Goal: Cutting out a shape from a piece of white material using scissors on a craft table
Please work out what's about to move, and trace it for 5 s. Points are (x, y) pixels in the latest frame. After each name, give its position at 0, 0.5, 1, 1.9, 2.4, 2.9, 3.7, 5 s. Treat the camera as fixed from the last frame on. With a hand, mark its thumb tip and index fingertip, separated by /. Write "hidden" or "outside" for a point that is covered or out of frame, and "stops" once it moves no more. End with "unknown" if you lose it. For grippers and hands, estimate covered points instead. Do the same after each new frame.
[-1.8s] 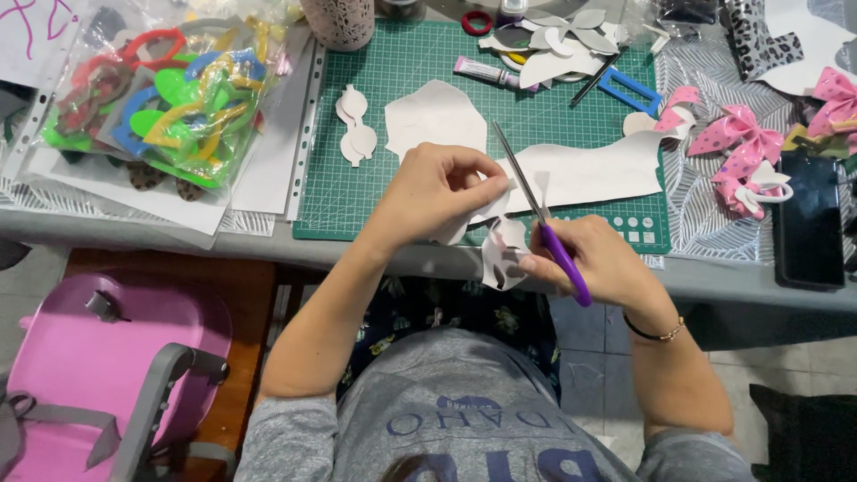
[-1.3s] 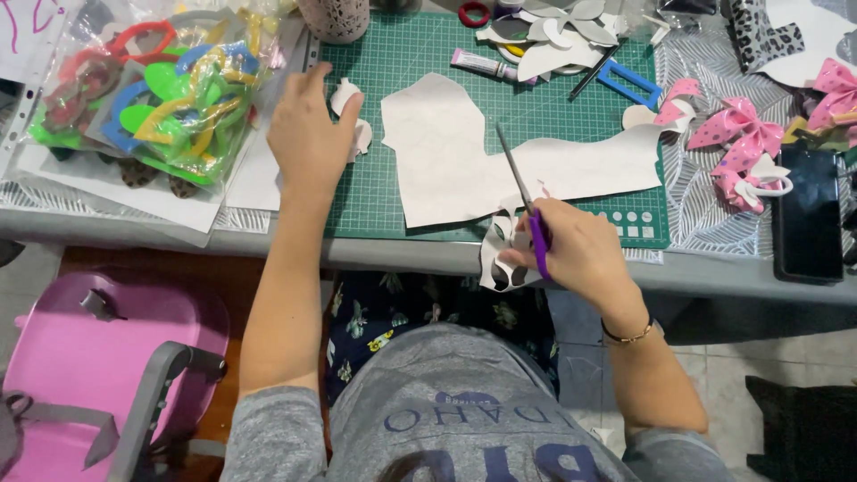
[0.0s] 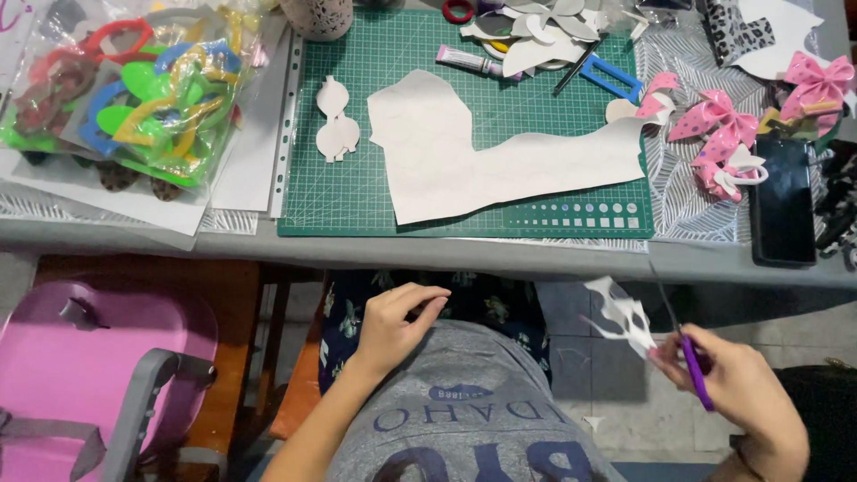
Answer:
purple-handled scissors: (684, 341) (586, 215) (554, 250) (565, 208) (561, 201) (535, 252) (502, 282) (507, 279)
large white sheet with traced outlines: (449, 154) (449, 154) (452, 194) (462, 148) (464, 154) (469, 172) (456, 183) (454, 198)
left hand: (442, 300)/(447, 295) (447, 284)/(462, 288) (469, 227)/(486, 220) (381, 194)/(370, 171) (430, 189)/(427, 252) (461, 206)/(456, 202) (455, 222)/(464, 210) (462, 241)/(473, 227)
right hand: (656, 367)/(671, 362) (549, 216)/(564, 200) (529, 226)/(541, 242) (537, 213)/(564, 209) (530, 193)/(551, 210) (514, 227)/(531, 244) (485, 311)/(483, 314) (485, 305)/(494, 318)

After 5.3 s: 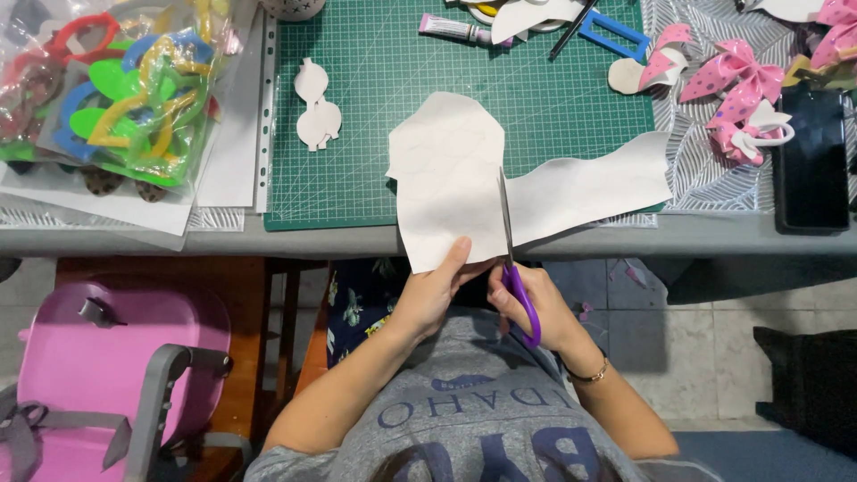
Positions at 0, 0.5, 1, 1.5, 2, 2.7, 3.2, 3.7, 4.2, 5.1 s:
purple-handled scissors: (510, 265) (511, 266) (518, 273) (513, 269) (527, 239) (563, 217) (625, 185) (592, 155) (586, 151) (501, 262)
large white sheet with traced outlines: (455, 185) (452, 186) (454, 178) (442, 186) (420, 173) (433, 165) (471, 177) (440, 196) (415, 184) (398, 197)
left hand: (465, 234)/(474, 222) (479, 256)/(463, 230) (456, 205)/(444, 195) (450, 218)/(444, 210) (436, 205)/(427, 203) (448, 190)/(452, 180) (410, 194)/(416, 184) (526, 221)/(479, 198) (483, 210)/(471, 173) (476, 204)/(453, 169)
right hand: (487, 292)/(494, 304) (484, 292)/(493, 303) (492, 282)/(493, 301) (480, 270)/(478, 294) (501, 253)/(496, 274) (508, 240)/(526, 239) (554, 201)/(575, 196) (520, 187)/(544, 181) (513, 183)/(536, 184) (471, 316)/(478, 287)

